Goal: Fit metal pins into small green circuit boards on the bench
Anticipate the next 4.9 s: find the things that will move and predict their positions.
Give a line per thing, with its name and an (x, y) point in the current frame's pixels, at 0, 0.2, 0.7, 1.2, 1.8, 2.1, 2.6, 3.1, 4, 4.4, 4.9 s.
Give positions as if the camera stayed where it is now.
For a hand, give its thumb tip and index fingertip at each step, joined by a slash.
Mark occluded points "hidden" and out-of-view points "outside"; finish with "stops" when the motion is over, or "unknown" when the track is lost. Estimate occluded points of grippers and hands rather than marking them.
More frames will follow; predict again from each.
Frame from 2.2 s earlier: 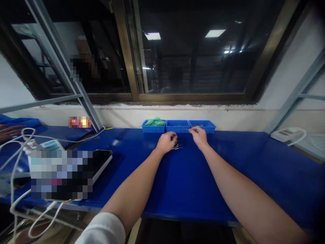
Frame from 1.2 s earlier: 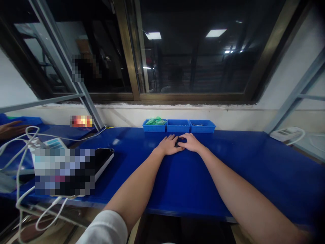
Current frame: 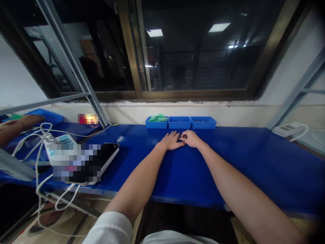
thin metal pin: hidden (181, 137) (180, 130) (180, 130) (193, 121) hidden hidden hidden hidden hidden hidden
left hand: (186, 143)/(181, 133) (185, 143)/(180, 133) (180, 133)/(180, 127) (178, 131)/(179, 133) (178, 133)/(176, 130) (184, 144)/(177, 132) (185, 142)/(178, 133) (184, 138)/(178, 130) (182, 130)/(179, 133) (180, 132)/(176, 129) (183, 142)/(177, 132)
right hand: (181, 138)/(181, 138) (181, 138)/(182, 138) (181, 130)/(180, 132) (182, 131)/(182, 131) (198, 122)/(195, 122) (198, 128)/(200, 117) (184, 137)/(183, 137) (184, 136)/(184, 138) (196, 118)/(188, 129) (205, 115)/(196, 120) (184, 134)/(181, 131)

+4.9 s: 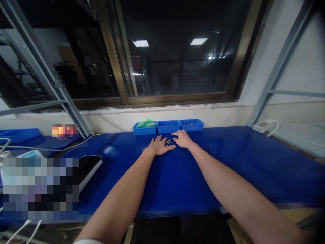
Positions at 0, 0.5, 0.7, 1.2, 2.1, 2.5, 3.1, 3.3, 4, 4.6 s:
left hand: (174, 147)/(167, 137) (176, 145)/(169, 137) (173, 139)/(170, 138) (172, 138)/(170, 134) unknown
right hand: (174, 138)/(171, 136) (174, 139)/(174, 140) (175, 136)/(175, 139) (176, 129)/(177, 133) (176, 139)/(172, 136) (175, 141)/(174, 142) (175, 137)/(174, 139) (176, 136)/(175, 139) (177, 131)/(177, 134) (182, 129)/(184, 122)

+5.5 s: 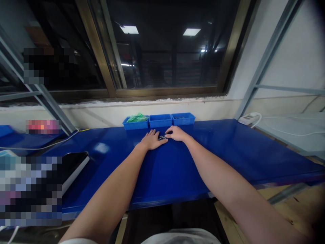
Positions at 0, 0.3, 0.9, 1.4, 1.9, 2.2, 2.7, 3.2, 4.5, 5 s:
blue plastic bin of metal pins: (183, 119) (183, 119) (183, 119) (183, 119) (183, 119) (183, 119) (183, 119) (182, 119) (187, 134) (187, 134)
thin metal pin: hidden hidden (165, 134) (164, 129) (176, 129) hidden hidden hidden hidden hidden
left hand: (167, 140)/(159, 132) (168, 139)/(164, 133) (170, 139)/(165, 127) (163, 131)/(164, 132) (162, 132)/(160, 129) (161, 134)/(160, 130) (166, 141)/(160, 132) (167, 141)/(160, 132) unknown
right hand: (165, 136)/(164, 134) (166, 136)/(164, 135) (165, 135)/(164, 135) (164, 129)/(164, 129) (174, 117)/(175, 125) (186, 112)/(180, 114) (170, 127)/(170, 128) (177, 125)/(179, 115) (185, 128)/(181, 129) (187, 130)/(186, 131)

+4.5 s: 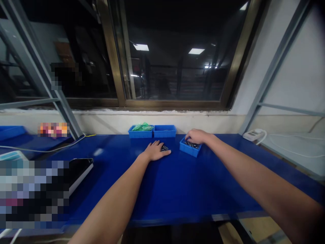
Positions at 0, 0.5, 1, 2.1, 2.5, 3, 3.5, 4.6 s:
blue plastic bin of metal pins: (191, 146) (191, 147) (190, 145) (189, 133) (184, 131) stops
right hand: (189, 141)/(185, 141) (191, 143)/(190, 143) (175, 124)/(178, 120) (187, 135)/(193, 133) (182, 133)/(188, 126) (180, 139)/(181, 134) (167, 151)/(167, 149) (169, 141)/(168, 145)

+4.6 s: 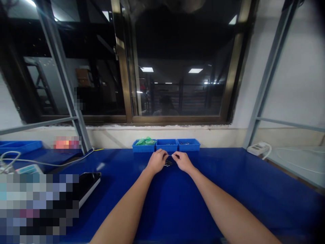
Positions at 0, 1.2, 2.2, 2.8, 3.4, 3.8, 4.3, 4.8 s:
left hand: (168, 155)/(168, 156) (168, 153)/(168, 154) (173, 166)/(167, 156) (177, 170)/(174, 162) (170, 156)/(171, 158) (175, 160)/(175, 162) (166, 154)/(166, 151) (173, 169)/(166, 157)
right hand: (173, 156)/(172, 159) (178, 151)/(178, 156) (180, 157)/(179, 152) (173, 165)/(173, 166) (174, 156)/(175, 156) (179, 153)/(178, 156) (189, 143)/(187, 140) (173, 160)/(171, 157)

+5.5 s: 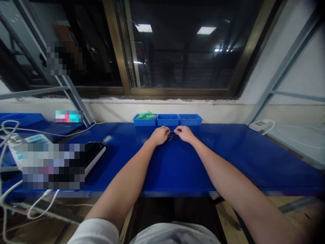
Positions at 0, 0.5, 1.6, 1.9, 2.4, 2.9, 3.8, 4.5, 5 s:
left hand: (170, 132)/(171, 132) (168, 130)/(170, 128) (177, 141)/(173, 130) (172, 140)/(167, 130) (172, 134)/(171, 135) (167, 132)/(167, 127) (173, 143)/(167, 132) (173, 137)/(170, 130) (172, 135)/(171, 136)
right hand: (175, 131)/(174, 133) (176, 127)/(177, 132) (174, 135)/(173, 136) (176, 133)/(175, 134) (174, 135)/(173, 133) (175, 131)/(178, 136) (172, 137)/(170, 137) (173, 135)/(172, 136) (173, 131)/(174, 131)

